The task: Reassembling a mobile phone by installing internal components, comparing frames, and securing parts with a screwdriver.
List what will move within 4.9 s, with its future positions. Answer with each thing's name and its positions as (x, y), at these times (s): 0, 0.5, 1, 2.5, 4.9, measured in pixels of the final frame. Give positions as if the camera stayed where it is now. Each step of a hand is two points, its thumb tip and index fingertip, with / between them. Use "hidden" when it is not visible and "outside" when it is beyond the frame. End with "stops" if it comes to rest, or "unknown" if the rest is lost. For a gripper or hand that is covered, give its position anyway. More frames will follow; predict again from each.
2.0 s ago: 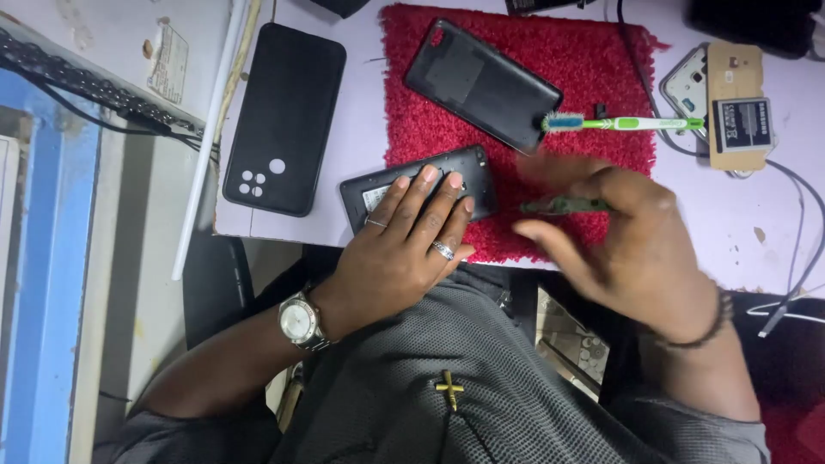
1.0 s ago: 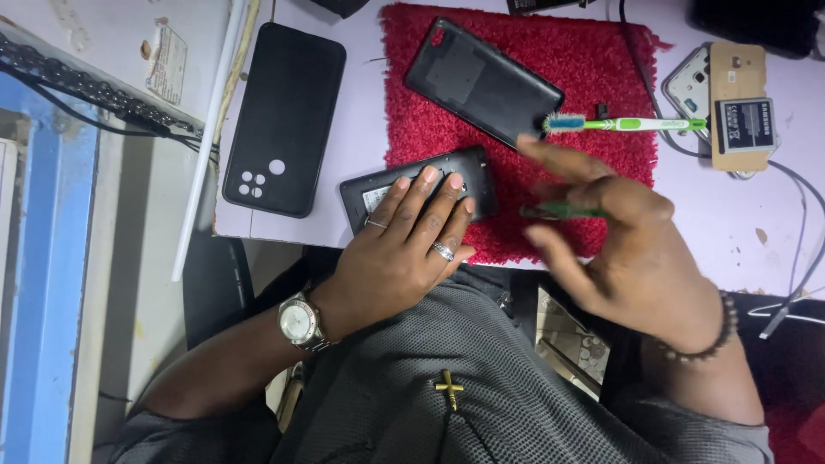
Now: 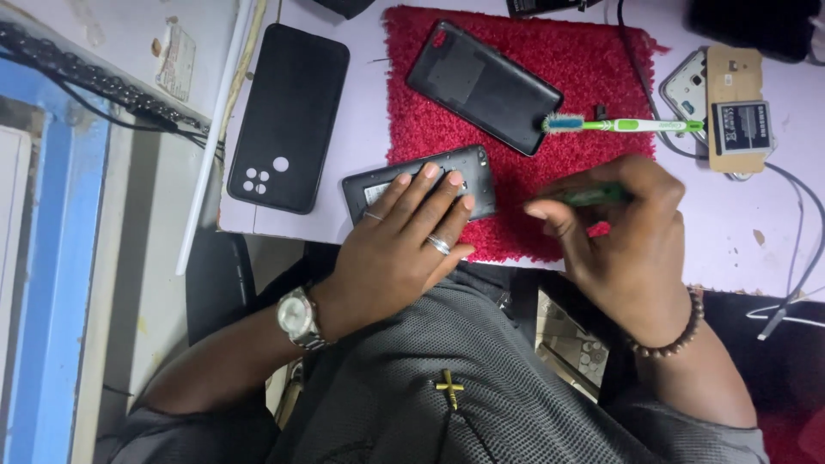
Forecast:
black smartphone with cracked screen: (419, 193) (409, 196) (460, 237) (419, 212) (405, 243)
green-handled screwdriver: (570, 198) (600, 174) stops
left hand: (475, 251)/(471, 199) (432, 238)/(397, 152) (443, 251)/(416, 232) (436, 228)/(438, 189) (453, 355)/(482, 326)
right hand: (532, 215)/(605, 177) (567, 166)/(614, 95) (513, 240)/(501, 225) (579, 30)/outside outside

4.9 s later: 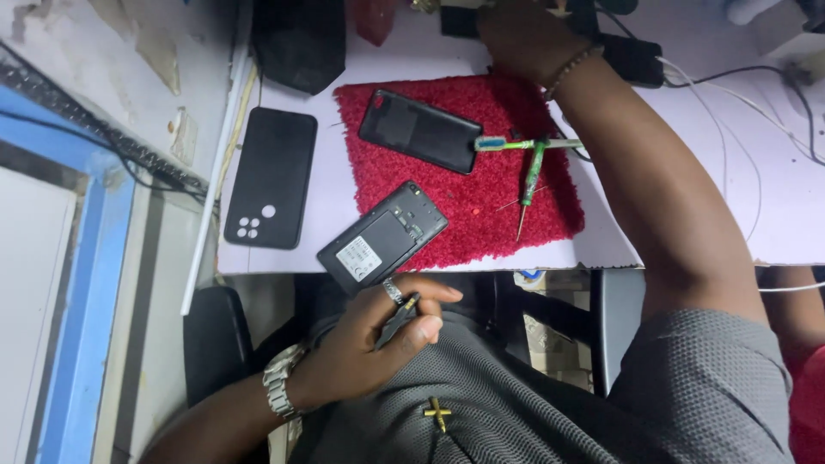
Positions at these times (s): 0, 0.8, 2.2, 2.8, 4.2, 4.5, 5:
black Tecno phone battery: (402, 313) (384, 253) (414, 243) stops
small metal blade: hidden (444, 219) (448, 210) (430, 224) stops
left hand: (435, 322)/(456, 299) (423, 297)/(401, 203) (429, 247)/(435, 200) (409, 226)/(427, 218) (404, 229)/(427, 220) stops
right hand: (508, 27)/(499, 6) (450, 200)/(460, 177) (455, 214)/(448, 213) (436, 224)/(437, 239) stops

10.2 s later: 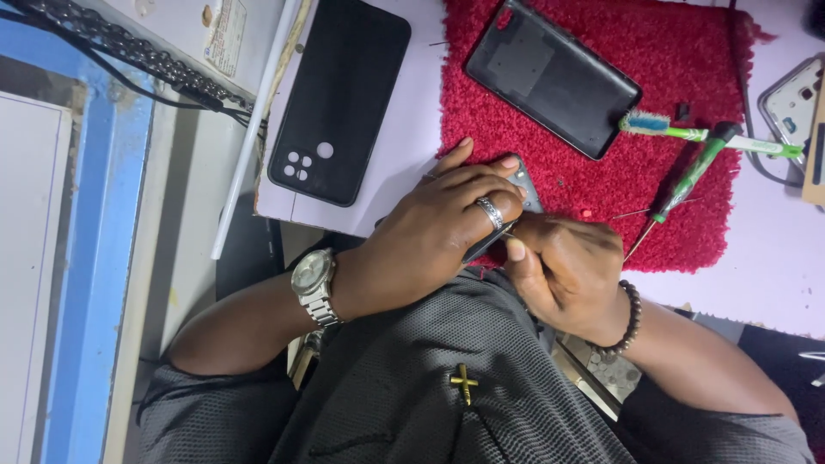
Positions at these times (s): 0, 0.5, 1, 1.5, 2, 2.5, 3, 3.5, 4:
green and white toothbrush: (712, 138) (712, 138) (712, 138) (712, 138) (712, 138) (712, 138) (706, 137) (791, 105) (624, 221)
black Tecno phone battery: (487, 242) (487, 243) (486, 241) (483, 242) (484, 243) (485, 240) (481, 230) (485, 227) (478, 221)
small metal blade: (511, 235) (510, 235) (508, 235) (505, 231) (505, 231) (507, 230) (632, 113) stops
left hand: (473, 221)/(521, 220) (471, 226)/(520, 218) (467, 223)/(521, 218) (474, 223)/(522, 213) (476, 219)/(523, 212) (490, 220)/(518, 216) (495, 226)/(516, 209) (499, 227)/(522, 205) (492, 229)/(516, 193)
right hand: (517, 247)/(519, 253) (514, 246)/(516, 251) (515, 245)/(517, 251) (520, 239)/(514, 258) (517, 239)/(515, 261) (522, 239)/(512, 249) (703, 137)/(728, 99) outside/(757, 135) (665, 226)/(619, 231)

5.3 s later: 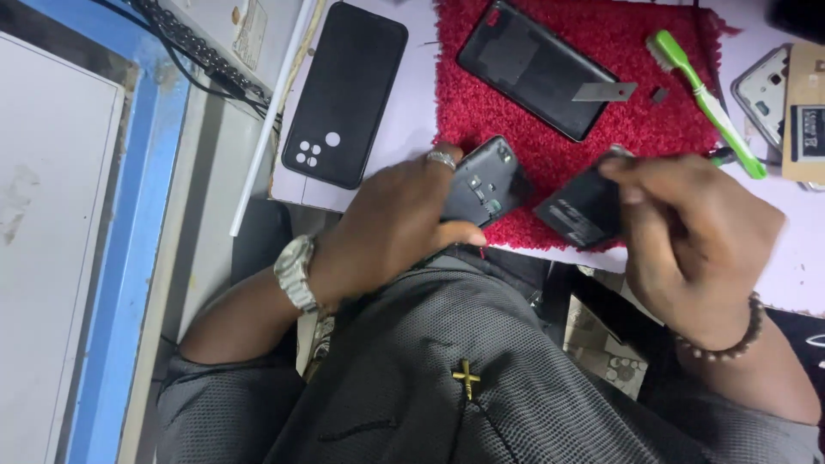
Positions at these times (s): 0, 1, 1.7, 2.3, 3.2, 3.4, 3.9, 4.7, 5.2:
black smartphone with cracked screen: (464, 195) (460, 166) (480, 194) (462, 185) (460, 181) (444, 170) (447, 165) (418, 199) (492, 219)
black Tecno phone back cover: (539, 70) (539, 70) (539, 70) (539, 70) (636, 12) (498, 99) (449, 160) (415, 195) (490, 213)
black Tecno phone battery: (590, 200) (473, 217) (480, 222) (468, 210) (470, 206) (456, 204) hidden hidden hidden
left hand: (483, 243)/(458, 158) (390, 146)/(504, 124) (438, 163)/(490, 152) (464, 194)/(456, 153) (460, 178)/(473, 128) (433, 153)/(440, 128) (460, 176)/(473, 116) (346, 130)/(366, 139) (455, 208)/(463, 200)
right hand: (641, 179)/(625, 189) (460, 267)/(463, 266) (474, 233)/(464, 220) (504, 182)/(525, 171) (657, 100)/(656, 108) (567, 176)/(555, 194) (497, 227)/(511, 193) (434, 349)/(421, 280) (553, 245)/(539, 224)

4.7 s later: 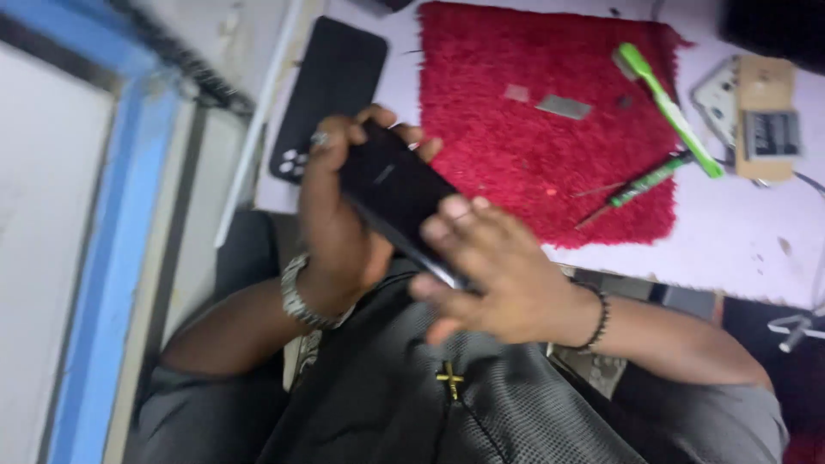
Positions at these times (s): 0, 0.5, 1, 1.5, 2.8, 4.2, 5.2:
black smartphone with cracked screen: (410, 204) (482, 220) (492, 213) (489, 218) (487, 211) (491, 198) (482, 175)
black Tecno phone back cover: (406, 200) (483, 214) (492, 207) (490, 216) hidden hidden hidden
left hand: (339, 138)/(359, 147) (448, 210)/(455, 202) (422, 203)/(457, 182) (471, 215)/(488, 217) (462, 183)/(483, 121) (454, 177)/(458, 119) (464, 186)/(453, 147)
right hand: (428, 350)/(414, 283) (539, 244)/(527, 223) (541, 218)/(532, 200) (511, 239)/(474, 187) (538, 198)/(501, 190) (541, 181)/(459, 175) (489, 206)/(480, 170)

